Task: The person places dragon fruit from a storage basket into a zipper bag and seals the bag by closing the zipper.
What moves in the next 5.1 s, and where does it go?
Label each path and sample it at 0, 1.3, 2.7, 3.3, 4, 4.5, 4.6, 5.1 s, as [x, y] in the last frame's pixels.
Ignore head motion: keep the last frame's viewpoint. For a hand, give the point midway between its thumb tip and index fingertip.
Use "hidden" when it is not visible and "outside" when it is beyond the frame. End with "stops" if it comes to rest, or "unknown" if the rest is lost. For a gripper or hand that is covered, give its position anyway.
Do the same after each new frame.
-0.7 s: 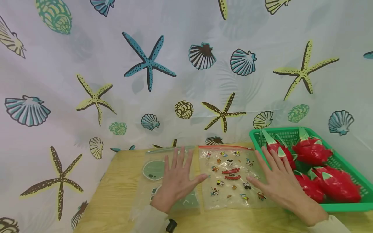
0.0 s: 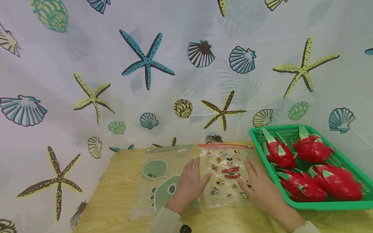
clear Mickey bag with red zipper: [229, 175] [228, 177] [228, 177] [232, 168] [243, 161] [240, 161] [238, 158] [236, 153]
left hand: [204, 162] [206, 168] [215, 173] [221, 164] [231, 179] [237, 159] [238, 156] [235, 159]
right hand: [240, 166] [249, 181] [238, 172] [236, 159] [248, 148] [243, 153] stops

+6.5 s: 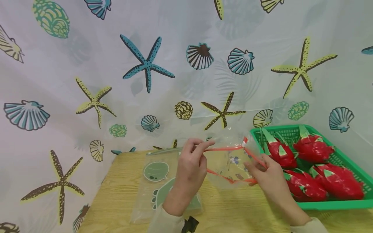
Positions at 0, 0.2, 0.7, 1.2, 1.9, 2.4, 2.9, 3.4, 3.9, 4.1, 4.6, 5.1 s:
clear Mickey bag with red zipper: [232, 162] [230, 160] [232, 162] [231, 163] [223, 175] [226, 175] [224, 176] [224, 178] stops
red dragon fruit: [305, 186] [305, 186] [305, 186] [305, 186] [305, 186] [305, 186] [305, 186] [302, 185] [302, 185] [301, 185] [298, 181] [295, 170]
left hand: [207, 145] [204, 148] [212, 152] [214, 145] [216, 145] [219, 145] [216, 146] [218, 147] [217, 147] [217, 148] [219, 148] [220, 149]
right hand: [245, 160] [252, 159] [248, 158] [240, 157] [243, 158] [266, 161] [281, 174] [284, 178] [285, 179] [286, 179] [288, 171] [288, 162]

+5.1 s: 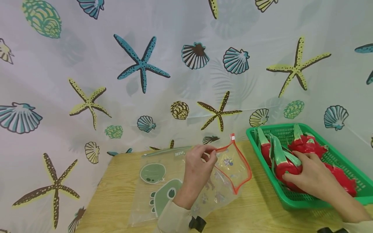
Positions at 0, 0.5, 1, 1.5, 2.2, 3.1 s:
red dragon fruit: [290, 170] [288, 165] [284, 162] [275, 161] [246, 164] [244, 170]
left hand: [216, 149] [216, 150] [216, 150] [216, 151] [218, 152] [227, 153]
right hand: [284, 161] [285, 153] [286, 151] [279, 150] [252, 151] [245, 165]

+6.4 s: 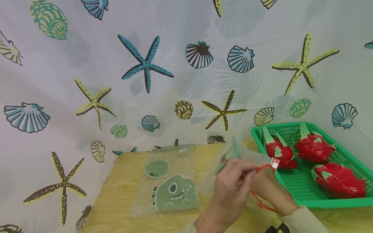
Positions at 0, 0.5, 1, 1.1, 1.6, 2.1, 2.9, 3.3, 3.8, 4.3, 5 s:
clear Mickey bag with red zipper: [239, 172] [241, 172] [242, 188] [241, 187] [242, 182] stops
red dragon fruit: [230, 166] [233, 176] [239, 199] [237, 199] [235, 197] [232, 197] stops
left hand: [255, 167] [266, 177] [238, 154] [235, 151] [231, 145] [230, 143] [228, 146] stops

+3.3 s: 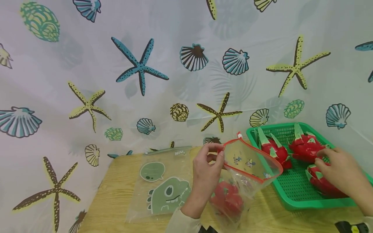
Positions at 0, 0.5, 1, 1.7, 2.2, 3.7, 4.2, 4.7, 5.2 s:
clear Mickey bag with red zipper: [239, 181] [238, 181] [238, 182] [238, 182] [237, 182] [235, 185] [236, 185] [235, 185] [233, 188]
red dragon fruit: [330, 181] [329, 180] [328, 180] [330, 178] [325, 178] [302, 164] [289, 159] [269, 160] [244, 167]
right hand: [311, 158] [312, 174] [311, 173] [315, 168] [312, 163] [304, 145] [297, 139] [280, 139] [257, 145]

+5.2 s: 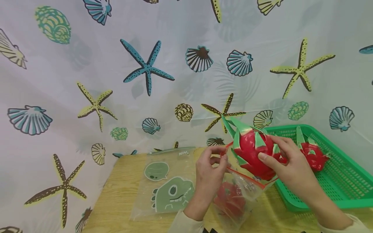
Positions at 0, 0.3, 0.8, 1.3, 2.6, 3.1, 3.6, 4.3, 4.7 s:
red dragon fruit: [256, 153] [245, 157] [245, 167] [248, 178] [249, 185] [250, 185] [254, 186] [246, 192] [244, 187]
right hand: [261, 143] [251, 150] [241, 158] [244, 166] [240, 167] [240, 173] [239, 171] [230, 160] [243, 150]

